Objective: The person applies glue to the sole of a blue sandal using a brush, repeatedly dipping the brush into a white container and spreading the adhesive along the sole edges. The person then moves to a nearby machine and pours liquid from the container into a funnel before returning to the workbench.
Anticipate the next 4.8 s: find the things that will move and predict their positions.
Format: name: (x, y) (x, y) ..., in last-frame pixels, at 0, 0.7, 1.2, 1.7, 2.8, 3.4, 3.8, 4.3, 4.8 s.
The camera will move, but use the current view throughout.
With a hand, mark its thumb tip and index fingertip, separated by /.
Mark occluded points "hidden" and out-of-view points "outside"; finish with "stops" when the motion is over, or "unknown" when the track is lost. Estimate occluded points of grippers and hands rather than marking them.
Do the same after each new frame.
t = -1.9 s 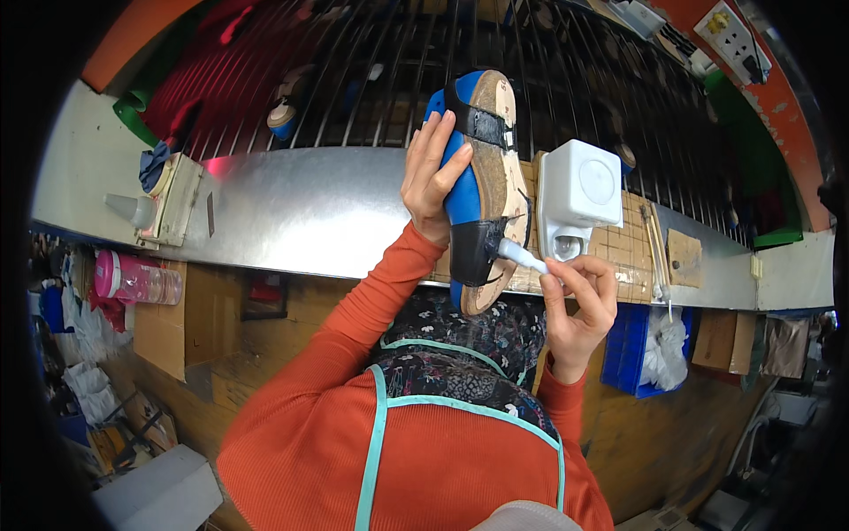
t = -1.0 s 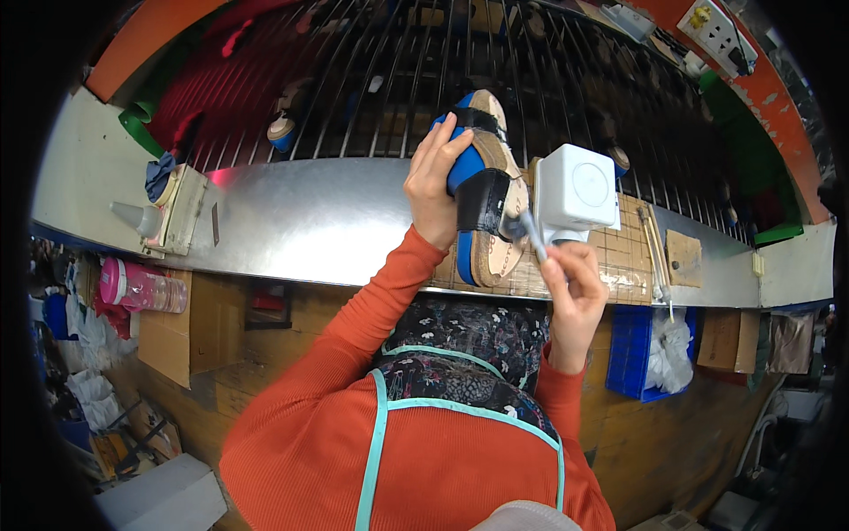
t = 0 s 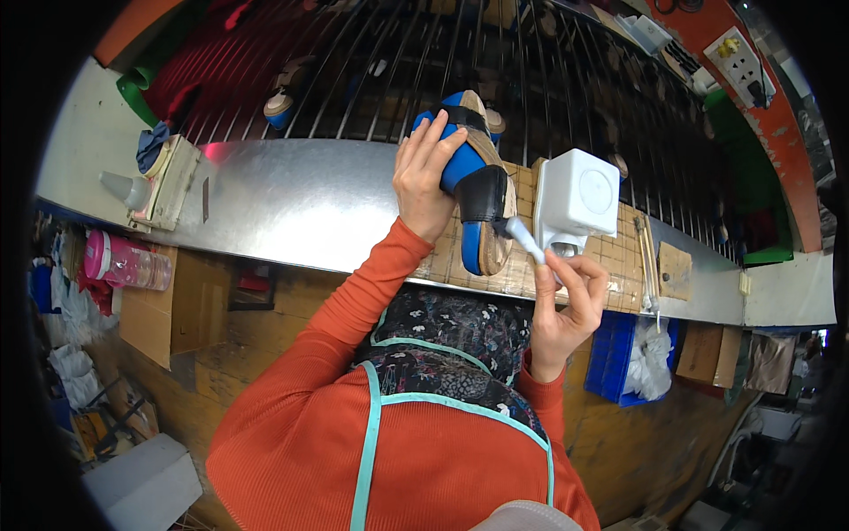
blue sandal with black straps and cork sole: (478, 182) (506, 208) (509, 221) (507, 257) (442, 264) (423, 243) (485, 219) (501, 215) (506, 215)
white glue brush: (527, 240) (547, 228) (546, 228) (545, 250) (596, 299) (572, 289) (582, 285) (538, 255) (548, 252)
left hand: (462, 167)/(466, 130) (494, 212)/(501, 169) (477, 290)/(512, 246) (473, 324)/(506, 295) (438, 216)/(465, 261) (413, 193)/(443, 223) (505, 221)/(500, 181) (501, 218)/(502, 209) (500, 216)/(506, 214)
right hand: (538, 265)/(547, 251) (559, 240)/(565, 224) (560, 240)/(567, 223) (559, 260)/(567, 243) (594, 314)/(598, 305) (577, 307)/(579, 300) (582, 299)/(590, 288) (550, 283)/(562, 270) (566, 274)/(580, 260)

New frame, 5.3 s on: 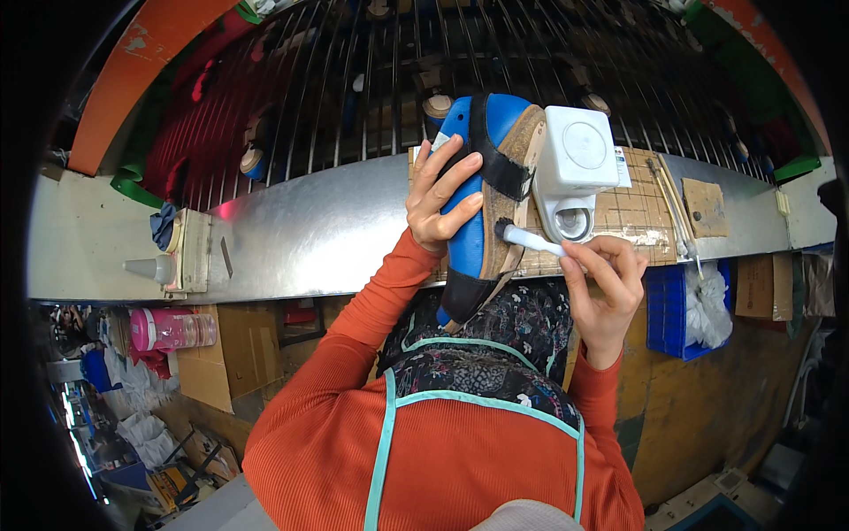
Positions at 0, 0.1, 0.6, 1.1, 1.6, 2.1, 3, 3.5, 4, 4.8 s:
blue sandal with black straps and cork sole: (487, 206) (487, 207) (473, 208) (364, 230) (384, 232) (493, 237) (477, 233) (486, 232) (487, 226) (480, 221)
white glue brush: (535, 242) (535, 248) (593, 250) (588, 225) (596, 235) (569, 212) (523, 195) (534, 211) (529, 221) (520, 215)
left hand: (485, 199)/(480, 196) (485, 199)/(481, 195) (477, 190)/(458, 168) (294, 220)/(388, 155) (323, 206)/(414, 186) (461, 203)/(501, 205) (463, 225)/(483, 214) (461, 191)/(498, 201) (449, 169)/(495, 179) (448, 173)/(485, 193)
right hand: (562, 259)/(568, 244) (561, 265)/(567, 251) (602, 272)/(608, 263) (601, 239)/(600, 229) (614, 243)/(613, 246) (587, 236)/(598, 219) (544, 213)/(550, 194) (556, 223)/(561, 204) (552, 233)/(557, 217) (544, 234)/(550, 216)

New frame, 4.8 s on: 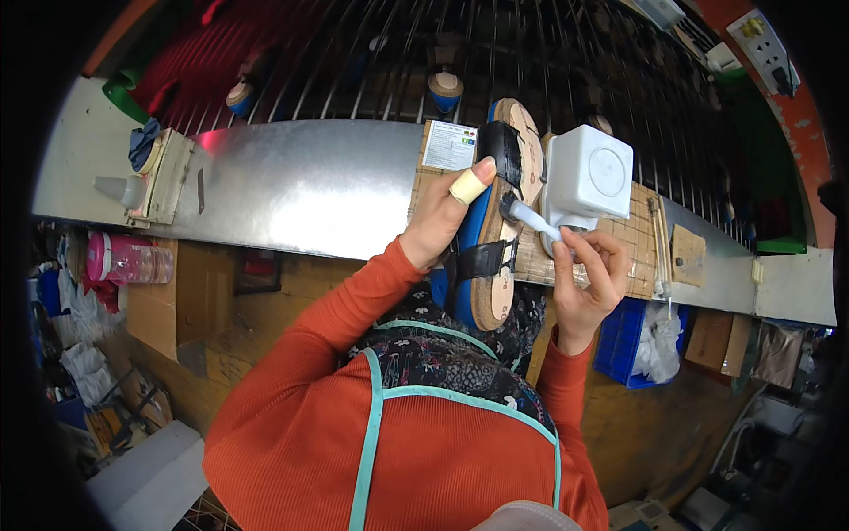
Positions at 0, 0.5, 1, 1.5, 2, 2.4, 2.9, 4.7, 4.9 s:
blue sandal with black straps and cork sole: (495, 215) (496, 196) (496, 195) (477, 185) (479, 192) (480, 196) (478, 216) (469, 224) (460, 181)
white glue brush: (535, 220) (533, 236) (533, 262) (528, 271) (523, 249) (520, 263) (512, 266) (498, 243) (470, 295)
left hand: (480, 159)/(502, 188) (490, 137)/(506, 160) (490, 127)/(511, 150) (467, 122)/(486, 146) (473, 138)/(485, 153) (479, 126)/(497, 146) (492, 134)/(516, 171) (447, 157)/(500, 180) (413, 119)/(479, 126)
right hand: (552, 244)/(566, 230) (549, 253)/(559, 238) (558, 257)/(569, 241) (546, 288)/(554, 275) (545, 273)/(555, 261) (541, 278)/(548, 261) (542, 268)/(540, 253) (519, 261)/(517, 243) (494, 296)/(497, 279)

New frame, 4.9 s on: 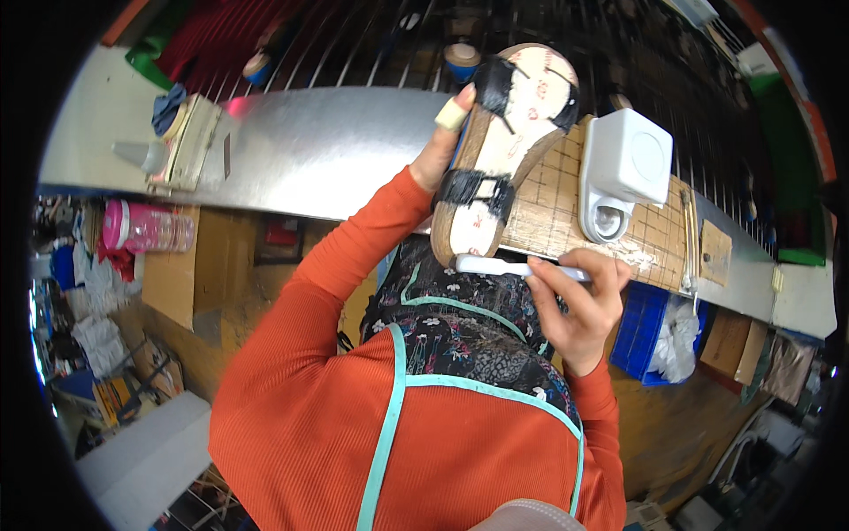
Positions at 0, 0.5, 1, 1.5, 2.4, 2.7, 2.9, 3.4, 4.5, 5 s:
blue sandal with black straps and cork sole: (504, 153) (512, 171) (588, 152) (723, 173) (693, 151) stops
white glue brush: (511, 268) (613, 167) (691, 237) (754, 219) (759, 204) (762, 206) (784, 203) (774, 325) (624, 231) (621, 233)
blue sandal with black straps and cork sole: hidden (751, 199) (751, 199) (751, 199) (751, 199) (751, 192) (766, 206) (732, 246) (385, 235) (409, 220)
left hand: (461, 85)/(525, 100) (478, 128)/(532, 126) (519, 91)/(568, 100) (377, 131)/(331, 110) (277, 179)/(241, 204) (272, 188)/(239, 214) (267, 196)/(238, 221) (558, 255)/(562, 191) (378, 199)/(409, 195) (340, 258)/(436, 157)
right hand: (535, 271)/(541, 252) (623, 196)/(637, 184) (604, 237)/(646, 225) (740, 186)/(740, 200) (735, 201)/(749, 210) (738, 202)/(754, 212) (758, 199)/(775, 213) (741, 335)/(746, 314) (623, 248)/(625, 226) (637, 238)/(634, 241)

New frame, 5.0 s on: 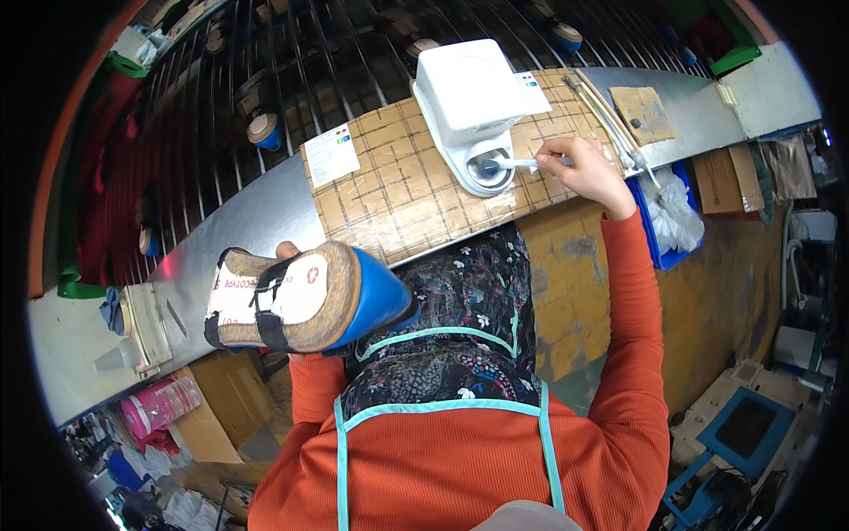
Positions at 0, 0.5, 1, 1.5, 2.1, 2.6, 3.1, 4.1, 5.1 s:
white glue brush: (523, 163) (497, 145) (429, 163) (431, 111) (440, 131) (442, 164) (448, 182) (432, 180) (448, 183)
blue sandal with black straps and cork sole: (302, 300) (347, 233) (340, 219) (339, 220) (343, 231) (341, 237) (339, 234) (339, 220) (349, 240)
left hand: (264, 367)/(278, 242) (369, 208)/(321, 171) (390, 206)/(355, 194) (381, 208)/(353, 202) (384, 207)/(360, 201) (388, 210)/(360, 200) (380, 203)/(352, 191) (364, 198)/(354, 203) (372, 206)/(363, 208)
right hand: (541, 158)/(543, 161) (534, 171)/(531, 150) (457, 188)/(451, 162) (466, 140)/(462, 112) (481, 152)/(475, 126) (483, 171)/(471, 149) (482, 185)/(471, 165) (466, 202)/(463, 176) (490, 192)/(484, 169)

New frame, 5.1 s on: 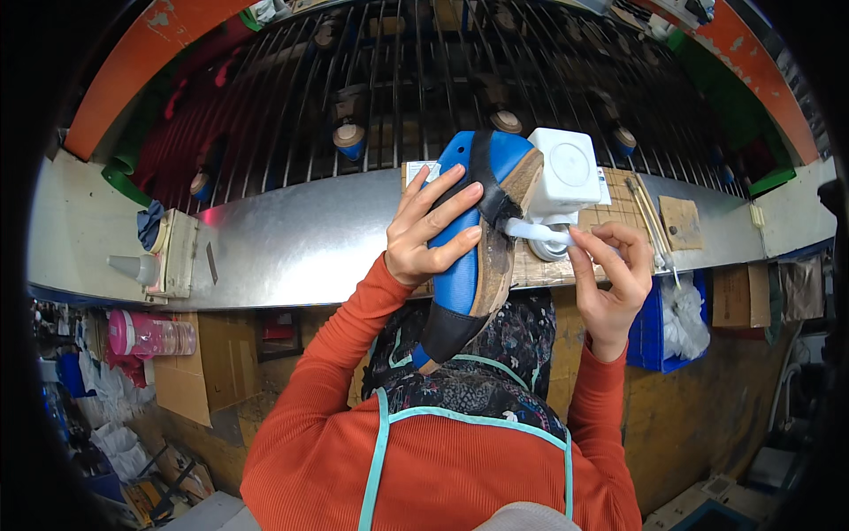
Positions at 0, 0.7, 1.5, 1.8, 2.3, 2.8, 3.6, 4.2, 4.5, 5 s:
white glue brush: (541, 234) (530, 244) (516, 268) (514, 277) (516, 269) (514, 235) (515, 257) (521, 253) (518, 254) (518, 235)
blue sandal with black straps and cork sole: (475, 246) (476, 239) (469, 219) (465, 209) (459, 210) (454, 204) (460, 189) (460, 191) (456, 193) (452, 192)
left hand: (473, 233)/(479, 229) (474, 224)/(480, 220) (468, 203)/(463, 190) (464, 194)/(458, 182) (461, 195)/(447, 168) (458, 190)/(445, 166) (453, 169)/(450, 137) (446, 176)/(442, 139) (439, 184)/(438, 143) (435, 181)/(435, 142)
right hand: (567, 251)/(572, 231) (559, 251)/(558, 233) (539, 277)/(541, 258) (547, 272)/(547, 255) (533, 289)/(533, 274) (534, 260)/(537, 242) (533, 272)/(536, 252) (534, 277)/(532, 262) (531, 278)/(531, 263) (531, 263)/(535, 244)

